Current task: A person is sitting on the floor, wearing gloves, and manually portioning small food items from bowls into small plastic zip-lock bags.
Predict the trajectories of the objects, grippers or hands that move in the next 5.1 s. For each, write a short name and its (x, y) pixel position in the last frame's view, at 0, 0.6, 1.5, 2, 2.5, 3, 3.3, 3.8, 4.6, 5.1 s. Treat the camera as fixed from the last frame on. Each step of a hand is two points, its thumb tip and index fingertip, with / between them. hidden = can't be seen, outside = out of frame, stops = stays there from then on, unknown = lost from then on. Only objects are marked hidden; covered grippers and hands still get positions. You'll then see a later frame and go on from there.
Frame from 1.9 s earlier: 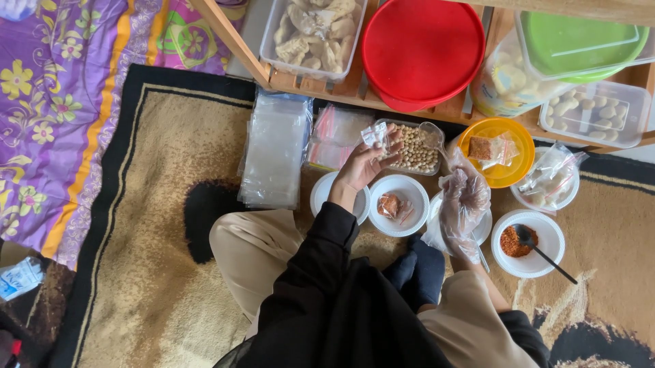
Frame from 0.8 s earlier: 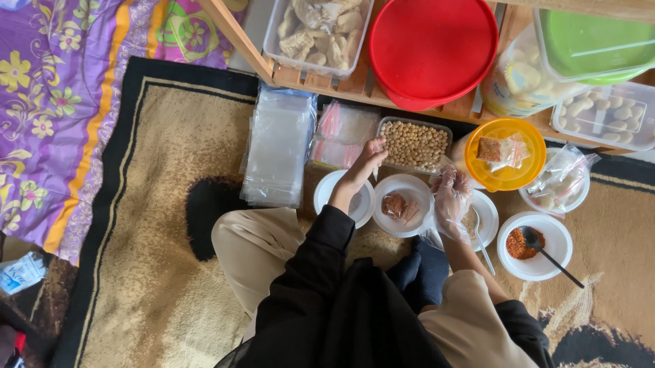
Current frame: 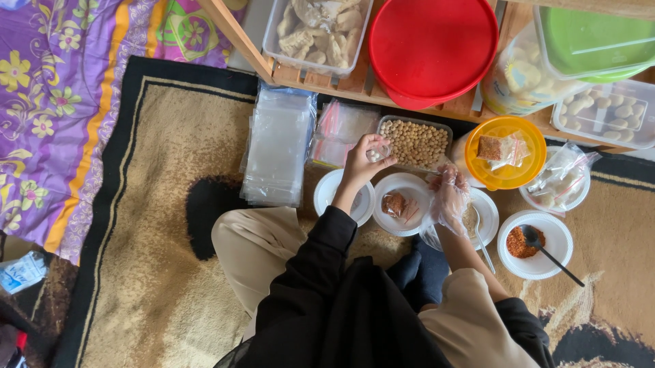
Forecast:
small zip bag of round white snacks: (378, 152) (386, 147) (384, 135) (380, 134) (369, 148) (367, 155) (373, 159) (375, 153) (378, 149) (390, 146)
left hand: (400, 161)/(383, 138) (399, 156)/(388, 133) (394, 152)/(391, 120) (391, 146)/(389, 119) (373, 135)/(376, 120) (375, 138)/(379, 128) (380, 144)/(381, 126) (384, 145)/(387, 129) (398, 155)/(388, 127) (405, 158)/(395, 128)
right hand: (451, 169)/(443, 169) (452, 166)/(443, 167) (466, 173)/(461, 163) (461, 170)/(455, 164) (449, 169)/(443, 170) (446, 163)/(440, 162) (446, 166)/(436, 167) (451, 168)/(440, 169) (452, 166)/(443, 166) (455, 168)/(447, 167)

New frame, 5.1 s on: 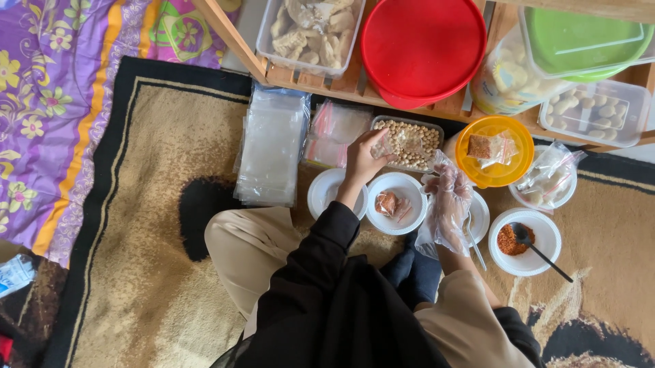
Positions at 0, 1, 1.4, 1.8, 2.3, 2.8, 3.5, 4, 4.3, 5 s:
small zip bag of round white snacks: (384, 146) (402, 145) (403, 146) (398, 150) (384, 137) (372, 135) (379, 144) (389, 140) (366, 135) (352, 139)
left hand: (398, 158)/(388, 128) (416, 156)/(409, 128) (413, 159)/(412, 136) (409, 156)/(416, 141) (398, 146)/(380, 111) (386, 145)/(370, 114) (395, 154)/(384, 122) (404, 156)/(394, 120) (386, 143)/(365, 114) (369, 143)/(348, 117)
right hand: (447, 167)/(439, 166) (433, 178)/(430, 171) (437, 176)/(439, 169) (440, 172)/(448, 166) (434, 171)/(438, 163) (435, 158)/(427, 161) (447, 165)/(436, 166) (435, 170)/(431, 161) (410, 168)/(409, 168) (438, 172)/(433, 175)

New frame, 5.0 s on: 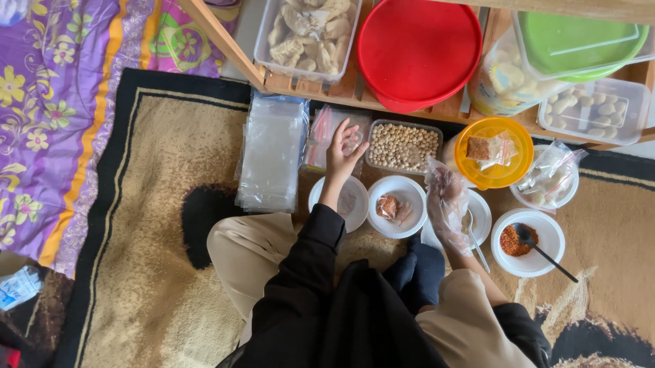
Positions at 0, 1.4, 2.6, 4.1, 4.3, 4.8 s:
small zip bag of round white snacks: (351, 141) (293, 174) (332, 178) (413, 195) (411, 193) (407, 187)
left hand: (369, 144)/(347, 119) (304, 173)/(277, 153) (322, 166)/(314, 146) (414, 211)/(397, 180) (419, 214)/(404, 185) (406, 209)/(402, 188)
right hand: (436, 171)/(432, 174) (370, 156)/(368, 155) (365, 159)/(362, 141) (409, 217)/(419, 213) (418, 209)/(424, 213) (422, 207)/(425, 200)

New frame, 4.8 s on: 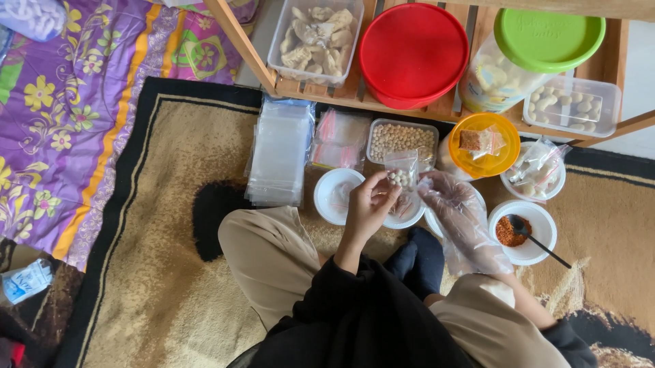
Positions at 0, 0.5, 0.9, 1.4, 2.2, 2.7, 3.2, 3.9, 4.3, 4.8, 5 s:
small zip bag of round white snacks: (401, 171) (397, 185) (396, 196) (394, 197) (391, 193) (393, 192) (473, 139) (494, 144) (492, 144) (487, 141) (487, 141)
left hand: (401, 191)/(397, 173) (395, 189)/(394, 177) (391, 192)/(393, 189) (403, 194)/(406, 194) (394, 197)/(395, 195) (389, 195)/(391, 197) (379, 185)/(373, 167) (379, 187)/(378, 175) (372, 186)/(370, 174) (327, 163)/(323, 153) (315, 143)/(309, 134)
right hand: (415, 186)/(418, 181) (415, 168)/(418, 180) (407, 194)/(408, 194) (406, 192)/(409, 193) (404, 197)/(404, 194) (402, 198)/(401, 195) (475, 140)/(471, 142) (508, 128)/(504, 126) (508, 122)/(497, 129) (503, 115)/(490, 124) (490, 155)/(486, 145)

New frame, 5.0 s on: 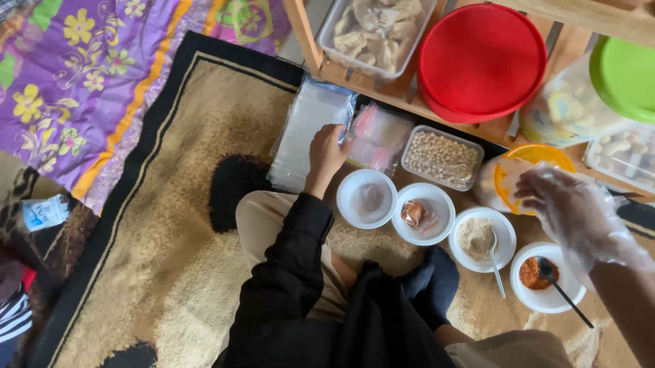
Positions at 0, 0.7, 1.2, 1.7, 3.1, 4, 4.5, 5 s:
small empty clear zip bag: hidden (369, 118) (371, 121) (423, 193) (423, 199) (421, 204) (433, 214) (430, 213)
left hand: (353, 138)/(348, 127) (373, 125)/(371, 123) (380, 122)/(376, 116) (425, 196)/(424, 182) (423, 198)/(421, 204) (418, 204)/(415, 213) (440, 218)/(438, 233) (422, 207)/(432, 192)
right hand: (549, 202)/(545, 188) (437, 223)/(428, 215) (437, 222)/(427, 212) (416, 213)/(449, 148) (427, 194)/(431, 178) (418, 197)/(418, 194) (425, 196)/(427, 196) (437, 199)/(439, 196)

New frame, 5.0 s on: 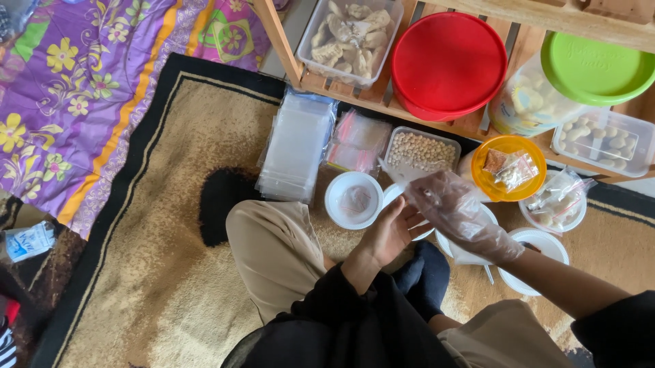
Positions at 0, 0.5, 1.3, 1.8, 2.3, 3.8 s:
small empty clear zip bag: (411, 204) (409, 209) (398, 204) (394, 195) (361, 185) (356, 187)
round red lid: (448, 62) (448, 62) (448, 62) (448, 62) (449, 61) (597, 73)
left hand: (403, 199)/(412, 185) (417, 203)/(415, 193) (388, 189)/(400, 187) (383, 187)/(396, 186) (345, 177)/(362, 174) (342, 179)/(360, 172)
right hand: (416, 189)/(418, 186) (412, 205)/(417, 198) (402, 195)/(402, 183) (396, 186)/(387, 172) (420, 116)/(412, 74) (504, 97)/(531, 66)

